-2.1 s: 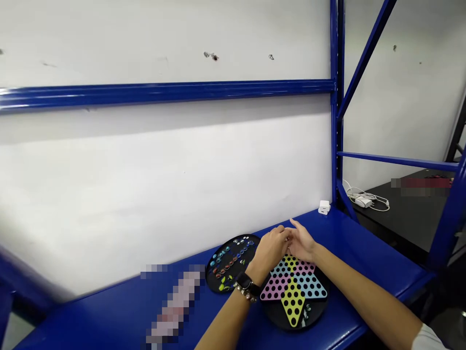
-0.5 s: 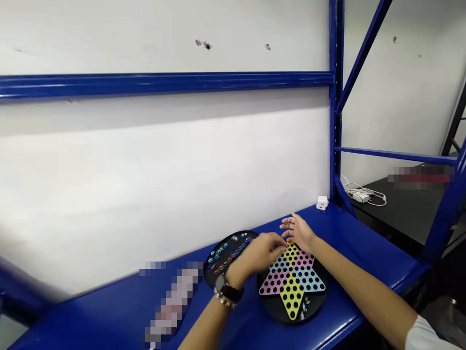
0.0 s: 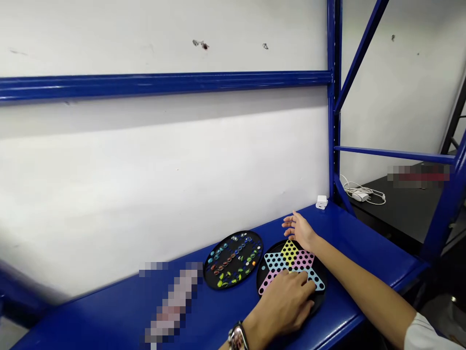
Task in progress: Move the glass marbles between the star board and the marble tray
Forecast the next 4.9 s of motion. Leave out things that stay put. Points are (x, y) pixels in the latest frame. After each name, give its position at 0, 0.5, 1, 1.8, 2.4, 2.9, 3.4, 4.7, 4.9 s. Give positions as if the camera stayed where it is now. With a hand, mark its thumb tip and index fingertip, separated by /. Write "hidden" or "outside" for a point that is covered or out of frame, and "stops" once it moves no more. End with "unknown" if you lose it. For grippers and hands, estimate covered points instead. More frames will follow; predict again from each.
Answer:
white glass marbles: (304, 304) (304, 304) (305, 304) (276, 235) (274, 238) (235, 229) stops
left hand: (311, 302)/(309, 296) (315, 315)/(307, 309) (313, 316)/(302, 315) (278, 229)/(278, 237) (276, 232)/(277, 240) (240, 224)/(238, 229) (241, 228)/(234, 234) (232, 225)/(232, 226) (233, 228)/(233, 228)
right hand: (293, 211)/(286, 221) (291, 212)/(285, 223) (290, 214)/(283, 225) (278, 232)/(279, 239) (276, 236)/(275, 240) (276, 232)/(277, 235) stops

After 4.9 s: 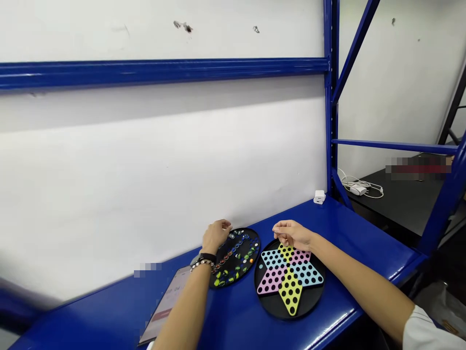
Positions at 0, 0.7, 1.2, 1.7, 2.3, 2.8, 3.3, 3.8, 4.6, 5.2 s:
left hand: (229, 226)/(230, 227) (241, 224)/(243, 221) (268, 228)/(269, 225) (234, 232)/(234, 230) (235, 236)/(237, 231) (280, 260)/(281, 248) (294, 284)/(286, 248) (291, 282)/(284, 247) (250, 249)/(253, 239) (230, 256)/(229, 251)
right hand: (272, 228)/(276, 232) (272, 229)/(275, 232) (272, 227)/(273, 228) (275, 223)/(275, 228) (274, 223)/(275, 229) (276, 245)/(272, 240) unknown

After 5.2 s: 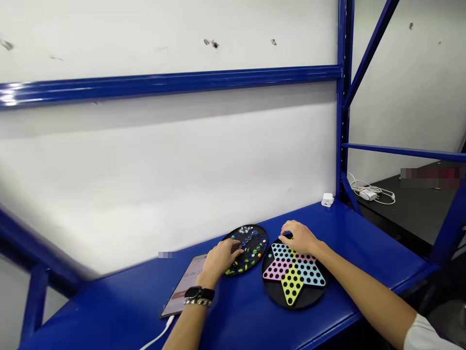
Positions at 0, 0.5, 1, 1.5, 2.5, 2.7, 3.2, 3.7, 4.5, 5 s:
red glass marbles: (236, 254) (236, 253) (237, 252) (243, 244) (268, 258) stops
left hand: (240, 249)/(239, 244) (239, 248)/(238, 247) (240, 248)/(240, 247) (248, 243)/(248, 242) (234, 257)/(233, 259) (221, 271)/(222, 272) (222, 255)/(221, 261) (227, 253)/(226, 256) (237, 246)/(239, 247) (274, 256)/(277, 253)

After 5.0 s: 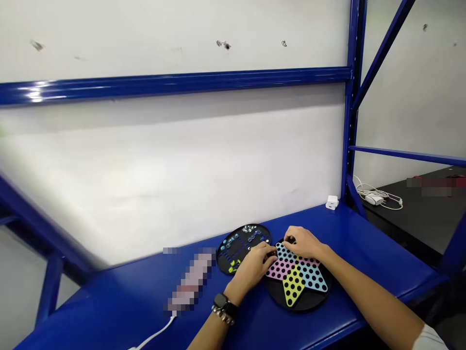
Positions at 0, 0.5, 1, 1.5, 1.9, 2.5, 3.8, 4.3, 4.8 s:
dark blue glass marbles: (253, 236) (253, 236) (257, 234) (258, 232) (257, 230) (289, 235) hidden hidden hidden
left hand: (276, 256)/(280, 253) (244, 238)/(245, 231) (259, 235)/(257, 230) (260, 232)/(259, 232) (261, 228)/(259, 231) (293, 238)/(292, 237) (267, 236)/(268, 235) (291, 238)/(291, 237) (278, 228)/(281, 230)
right hand: (285, 242)/(286, 245) (285, 241)/(286, 245) (284, 242)/(286, 246) (284, 242)/(286, 245) (284, 241)/(286, 244) (294, 216)/(297, 227) (291, 229)/(292, 235) (292, 226)/(294, 232) (292, 223)/(295, 231)

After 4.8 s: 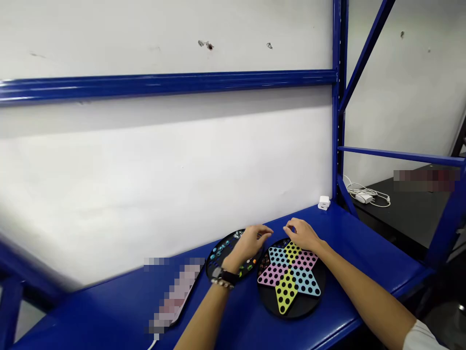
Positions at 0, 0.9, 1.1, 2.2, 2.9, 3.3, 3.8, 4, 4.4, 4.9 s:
yellow glass marbles: (225, 274) (225, 274) (229, 272) (223, 274) (220, 273) (220, 273) (266, 283) (270, 294) (267, 301) (267, 301)
left hand: (270, 233)/(273, 234) (231, 256)/(230, 262) (233, 268)/(233, 267) (223, 276)/(226, 275) (220, 277)/(224, 274) (220, 276)/(223, 273) (268, 285)/(270, 281) (276, 301)/(275, 289) (234, 268)/(236, 267) (245, 273)/(242, 277)
right hand: (285, 226)/(288, 234) (284, 237)/(285, 240) stops

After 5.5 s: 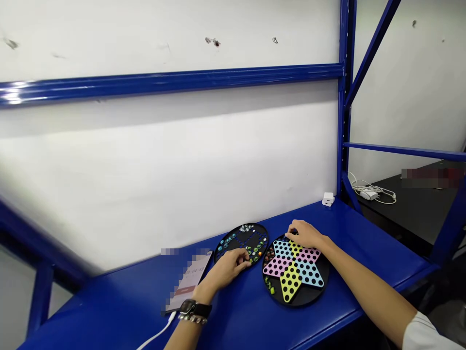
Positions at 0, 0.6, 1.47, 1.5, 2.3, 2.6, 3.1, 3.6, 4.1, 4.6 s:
yellow-green glass marbles: (248, 258) (253, 253) (255, 252) (255, 251) (275, 280) (273, 283) stops
light blue glass marbles: (227, 240) (227, 240) (227, 240) (227, 240) (227, 240) (227, 240) (230, 238) (234, 235) (236, 231) (235, 231)
left hand: (251, 261)/(248, 264) (258, 256)/(258, 253) (258, 251)/(260, 253) (258, 251)/(260, 252) (275, 279)/(279, 275) (234, 245)/(236, 243) (229, 240)/(224, 240) (238, 233)/(231, 233) (238, 231)/(236, 234) (235, 232)/(235, 235)

